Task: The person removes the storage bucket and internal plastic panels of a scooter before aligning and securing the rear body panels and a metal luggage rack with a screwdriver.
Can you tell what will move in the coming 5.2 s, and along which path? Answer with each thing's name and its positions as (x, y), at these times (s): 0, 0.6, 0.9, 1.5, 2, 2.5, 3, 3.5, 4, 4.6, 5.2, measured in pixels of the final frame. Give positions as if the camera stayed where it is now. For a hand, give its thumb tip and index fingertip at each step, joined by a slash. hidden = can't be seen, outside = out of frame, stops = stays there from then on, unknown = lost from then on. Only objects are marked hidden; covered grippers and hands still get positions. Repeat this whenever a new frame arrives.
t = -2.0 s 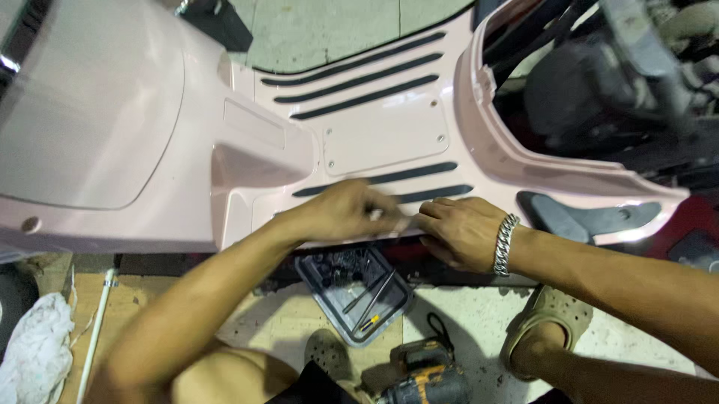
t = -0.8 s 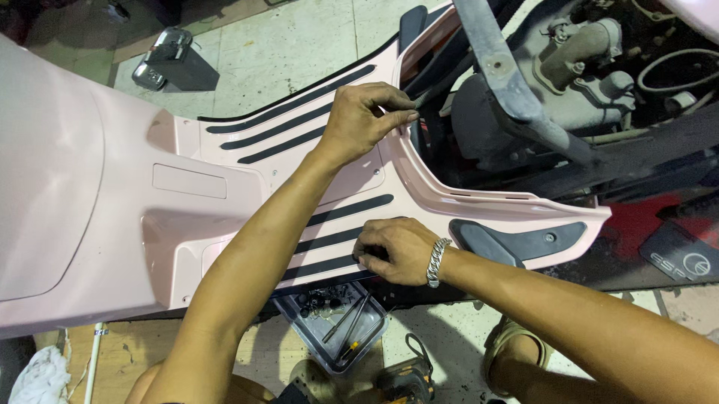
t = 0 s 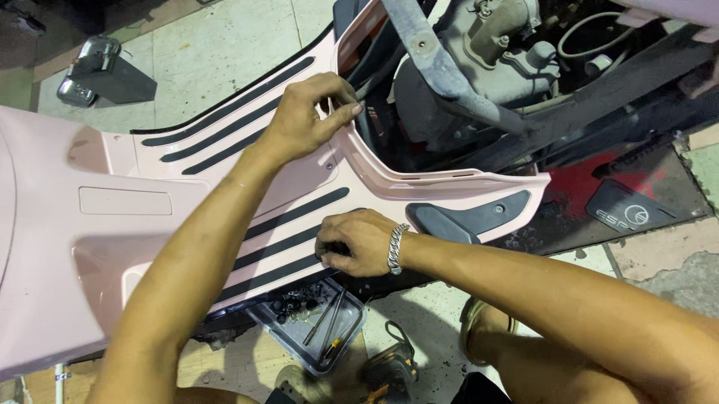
light blue and pink rear body shell with red taillight: (680, 8) (680, 8) (680, 8) (680, 8) (680, 8) (680, 8) (680, 8) (680, 8) (680, 8) (680, 8) (662, 18)
left hand: (357, 111)/(351, 103) (329, 151)/(320, 132) (324, 187)/(329, 182) (323, 187)/(329, 183) (322, 186)/(328, 181) (323, 187)/(326, 180) (321, 192)/(323, 188) (422, 296)/(425, 279) unknown
right hand: (327, 262)/(326, 254) (337, 270)/(320, 249) (329, 264)/(320, 246) (333, 259)/(330, 245) (338, 256)/(341, 245) (320, 248)/(328, 235) (323, 251)/(330, 247) (527, 342)/(510, 328) unknown

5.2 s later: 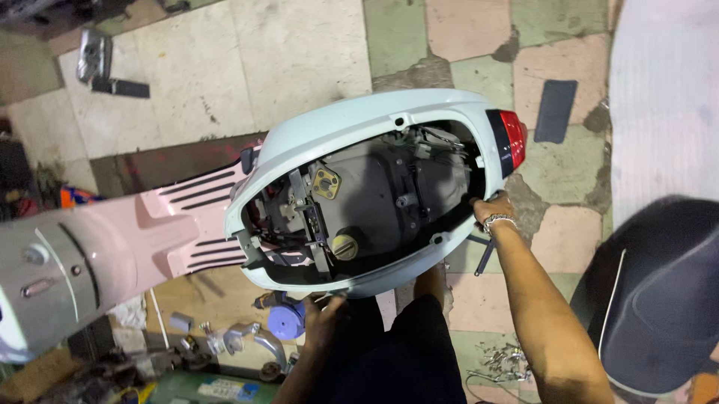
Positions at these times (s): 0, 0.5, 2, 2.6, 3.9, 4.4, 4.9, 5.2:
light blue and pink rear body shell with red taillight: (373, 193) (377, 193) (376, 196) (375, 199) (339, 195) (321, 204) (312, 203) (329, 200)
left hand: (337, 291)/(329, 289) (306, 285)/(276, 282) (230, 298)/(220, 294) (231, 299)/(212, 284) (241, 272)/(233, 263) (225, 278)/(208, 271) (231, 274)/(211, 269) (253, 267)/(242, 263)
right hand: (473, 201)/(492, 203) (472, 225)/(492, 207) (454, 272)/(509, 249) (445, 280)/(495, 260) (364, 257)/(398, 226) (346, 263)/(372, 237) (252, 308)/(255, 278) (254, 314)/(256, 283)

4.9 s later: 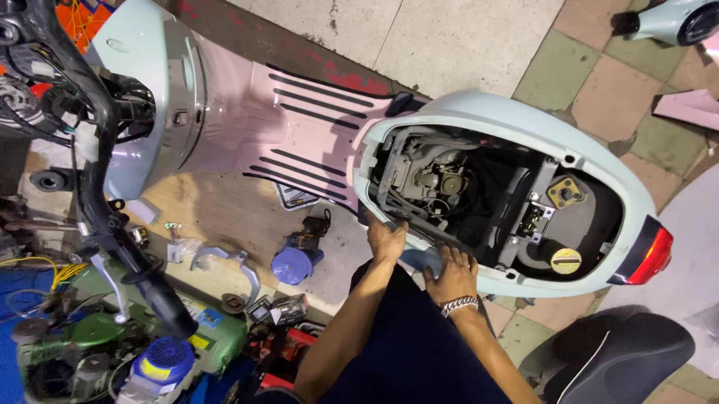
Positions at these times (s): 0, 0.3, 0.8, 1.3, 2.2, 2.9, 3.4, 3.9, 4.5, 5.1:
light blue and pink rear body shell with red taillight: (503, 196) (505, 200) (506, 207) (517, 211) (518, 225) (499, 224) (500, 220) (501, 216) (511, 193) (478, 213)
left hand: (407, 223)/(373, 203) (398, 220)/(376, 207) (427, 226)/(410, 207) (488, 278)/(494, 266) (520, 279)/(522, 277) (527, 286)/(537, 270) (526, 283)/(532, 269) (524, 285)/(527, 269) (515, 283)/(512, 265) (684, 334)/(687, 332)
right hand: (428, 268)/(446, 242) (439, 278)/(454, 250) (466, 294)/(481, 267) (481, 313)/(498, 289) (528, 281)/(526, 267) (528, 293)/(543, 272) (538, 300)/(557, 276) (552, 297)/(575, 272) (546, 295)/(549, 274) outside/(713, 321)

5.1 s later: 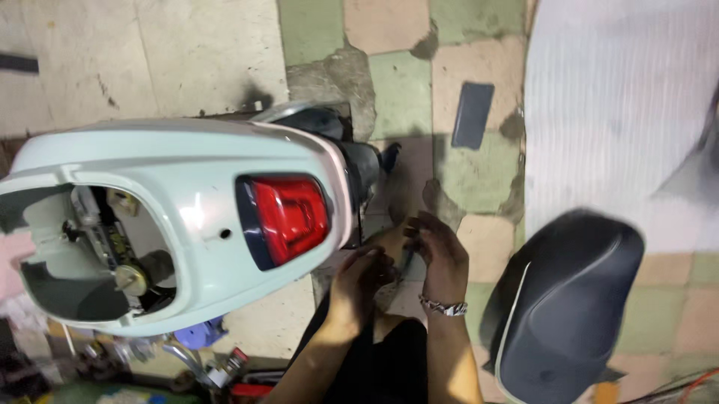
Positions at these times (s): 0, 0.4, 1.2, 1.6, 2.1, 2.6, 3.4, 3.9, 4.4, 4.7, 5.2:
light blue and pink rear body shell with red taillight: (169, 224) (169, 224) (169, 224) (302, 223) (297, 222) (309, 222) (321, 199) (319, 200) (316, 201) (304, 173) (229, 184)
left hand: (368, 259)/(379, 253) (331, 117)/(345, 103) (297, 134)/(295, 139) (315, 131)/(306, 141) (318, 113)/(305, 151) (313, 120)/(303, 130) (311, 141)/(308, 144) (308, 134)/(298, 146) (331, 145)/(323, 154) (345, 158)/(341, 169) (381, 142)/(375, 149)
right hand: (427, 236)/(421, 221) (319, 65)/(316, 68) (279, 134)/(285, 145) (268, 133)/(274, 144) (255, 134)/(260, 141) (254, 146)/(258, 149) unknown

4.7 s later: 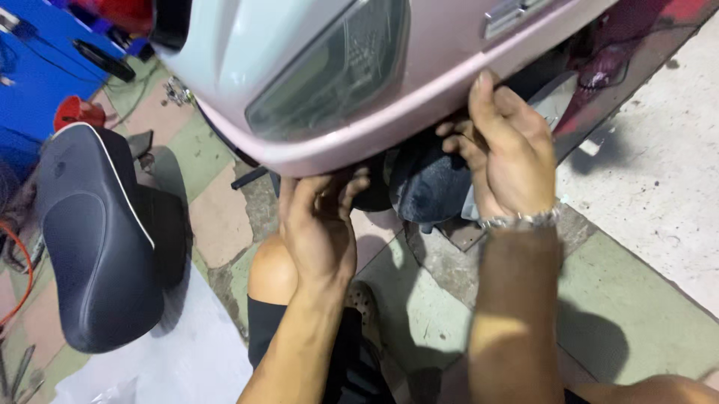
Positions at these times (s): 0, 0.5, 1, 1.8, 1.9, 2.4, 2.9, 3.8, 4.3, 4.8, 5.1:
light blue and pink rear body shell with red taillight: (359, 73) outside hidden outside outside hidden outside hidden hidden outside outside
left hand: (318, 176)/(317, 152) (265, 259)/(277, 238) outside outside outside unknown
right hand: (489, 82)/(467, 99) (488, 132)/(473, 154) unknown

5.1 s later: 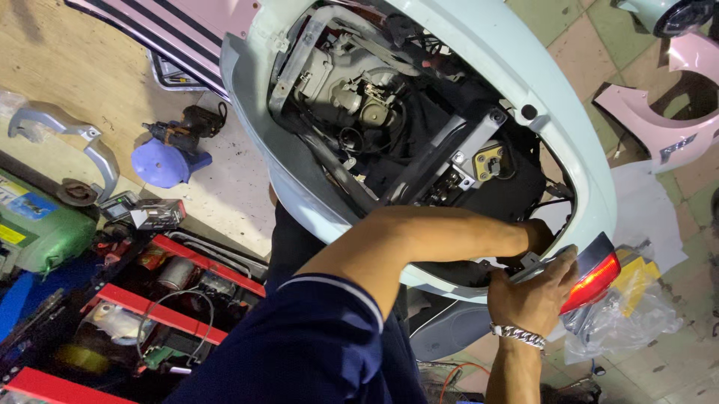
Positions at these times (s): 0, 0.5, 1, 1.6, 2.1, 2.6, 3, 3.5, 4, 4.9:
light blue and pink rear body shell with red taillight: (425, 140) (435, 136) (433, 126) (431, 120) (439, 135) (434, 145) (426, 144) (442, 164) (437, 163) (434, 161)
left hand: (522, 257)/(535, 255) (527, 253)/(535, 252) (520, 253)/(525, 252) (512, 255)/(515, 253) (508, 247)/(511, 246) (540, 214)/(544, 214) (507, 233)/(520, 230) (377, 146)/(363, 112) (256, 133)/(242, 99) (253, 120)/(236, 99)
right hand: (497, 272)/(581, 249) (522, 274)/(602, 239) (520, 268)/(597, 240) (515, 266)/(584, 239) (515, 270)/(588, 241) (511, 274)/(584, 243) (492, 256)/(552, 236) (483, 258)/(538, 242) (481, 257)/(537, 235) (488, 242)/(538, 223)

